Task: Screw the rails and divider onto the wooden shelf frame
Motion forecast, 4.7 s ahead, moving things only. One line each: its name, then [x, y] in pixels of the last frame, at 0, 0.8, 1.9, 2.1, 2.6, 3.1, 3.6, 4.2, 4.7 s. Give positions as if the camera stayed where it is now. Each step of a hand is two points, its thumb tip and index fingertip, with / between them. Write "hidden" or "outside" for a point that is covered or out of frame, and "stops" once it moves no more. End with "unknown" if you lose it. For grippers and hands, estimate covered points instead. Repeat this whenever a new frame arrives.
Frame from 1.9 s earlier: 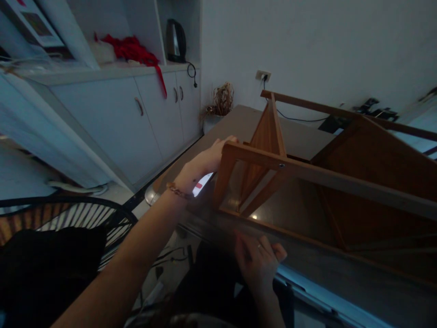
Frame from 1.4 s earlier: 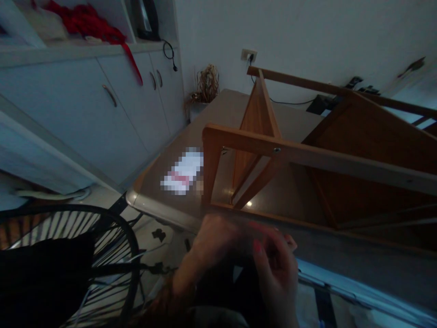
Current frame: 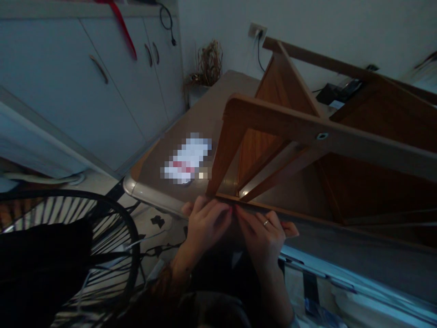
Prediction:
left hand: [226, 210]/[228, 211] [227, 208]/[228, 210] [228, 210]/[232, 204] [227, 210]/[231, 203] [228, 209]/[230, 205] [230, 212]/[232, 206] [229, 211]/[232, 211] [233, 219]/[234, 226] [222, 223]/[218, 235]
right hand: [241, 213]/[238, 209] [240, 205]/[248, 209] [242, 211]/[242, 207] [243, 211]/[241, 208] [243, 210]/[241, 207] [241, 211]/[240, 209] [241, 216]/[238, 215] [241, 225]/[237, 227] [227, 237]/[221, 241]

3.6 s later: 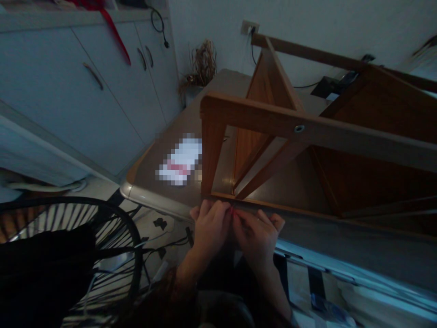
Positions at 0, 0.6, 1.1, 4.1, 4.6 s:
left hand: [225, 210]/[229, 210] [229, 217]/[231, 224] [216, 222]/[214, 233] [186, 123]/[190, 141] [226, 211]/[227, 217]
right hand: [237, 214]/[235, 213] [237, 222]/[234, 224] [222, 235]/[217, 239] [237, 207]/[234, 207] [240, 223]/[235, 218]

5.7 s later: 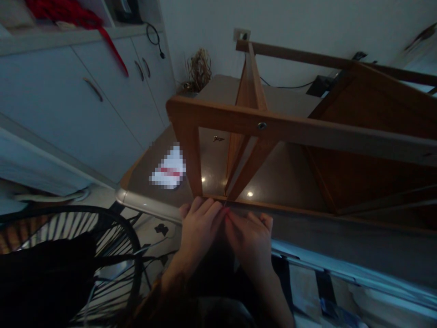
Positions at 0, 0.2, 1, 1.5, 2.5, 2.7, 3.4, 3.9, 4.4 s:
left hand: [223, 209]/[219, 216] [224, 209]/[219, 217] [223, 208]/[219, 216] [224, 206]/[220, 214] [224, 205]/[221, 206] [221, 208]/[222, 206] [220, 203]/[220, 194] [220, 204]/[220, 193] [217, 209]/[216, 204]

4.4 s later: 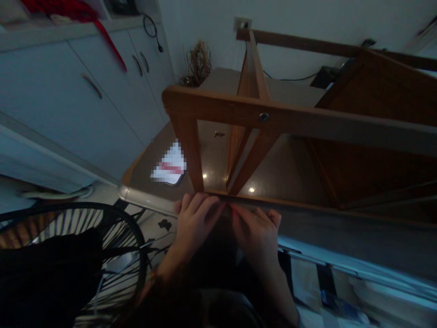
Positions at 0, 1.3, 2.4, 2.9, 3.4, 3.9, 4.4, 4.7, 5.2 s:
wooden shelf frame: [302, 136] [302, 136] [328, 145] [327, 149] [316, 150] stops
metal hex key: hidden hidden hidden hidden hidden hidden [237, 241] [239, 226] [239, 223]
left hand: [218, 204]/[218, 200] [210, 198]/[184, 186] [210, 184]/[211, 172] [209, 190]/[211, 180] [209, 201]/[189, 185] [233, 242]/[234, 253] [231, 228]/[230, 247] [235, 223]/[237, 244] [233, 218]/[239, 237]
right hand: [236, 213]/[231, 206] [244, 211]/[248, 194] [246, 206]/[239, 199] [246, 210]/[238, 204] [249, 217]/[254, 199] [241, 267]/[243, 239] [254, 244]/[245, 251] [249, 226]/[249, 238] [247, 221]/[250, 234]

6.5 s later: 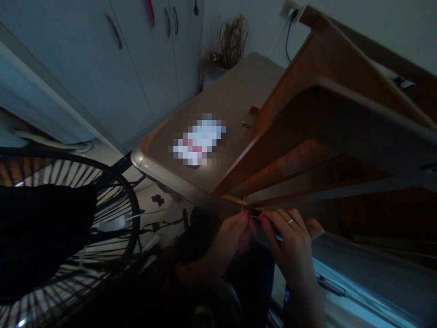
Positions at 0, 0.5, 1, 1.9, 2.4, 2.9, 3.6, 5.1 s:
metal hex key: [253, 217] [249, 220] [248, 218] [248, 218] [247, 218] [245, 219] [246, 221] hidden
left hand: [249, 212]/[252, 232] [246, 212]/[250, 232] [228, 210]/[195, 174] [395, 201]/[353, 147] unknown
right hand: [263, 218]/[259, 219] [260, 224]/[261, 234] [261, 224]/[261, 235] [266, 225]/[256, 228] [268, 227]/[260, 235] [263, 226]/[255, 233] [259, 234]/[258, 229] [247, 227]/[241, 232]

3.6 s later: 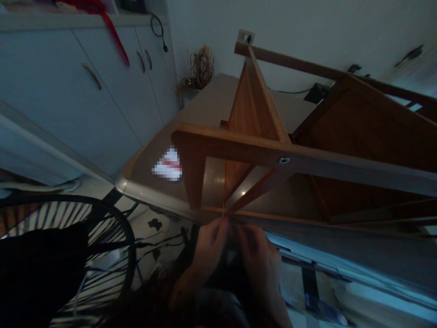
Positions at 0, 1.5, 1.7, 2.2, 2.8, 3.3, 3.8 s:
metal hex key: [230, 223] hidden hidden hidden hidden [215, 221] [213, 221]
left hand: [227, 219]/[229, 237] [222, 222]/[218, 229] [222, 222]/[217, 230] [221, 222]/[217, 231] [223, 223]/[215, 229] [201, 216]/[204, 228] [200, 215]/[201, 231]
right hand: [243, 233]/[244, 229] [228, 229]/[227, 235] [227, 228]/[226, 231] [227, 230]/[225, 233] [221, 228]/[218, 231] [214, 222]/[208, 230] [254, 214]/[250, 203]

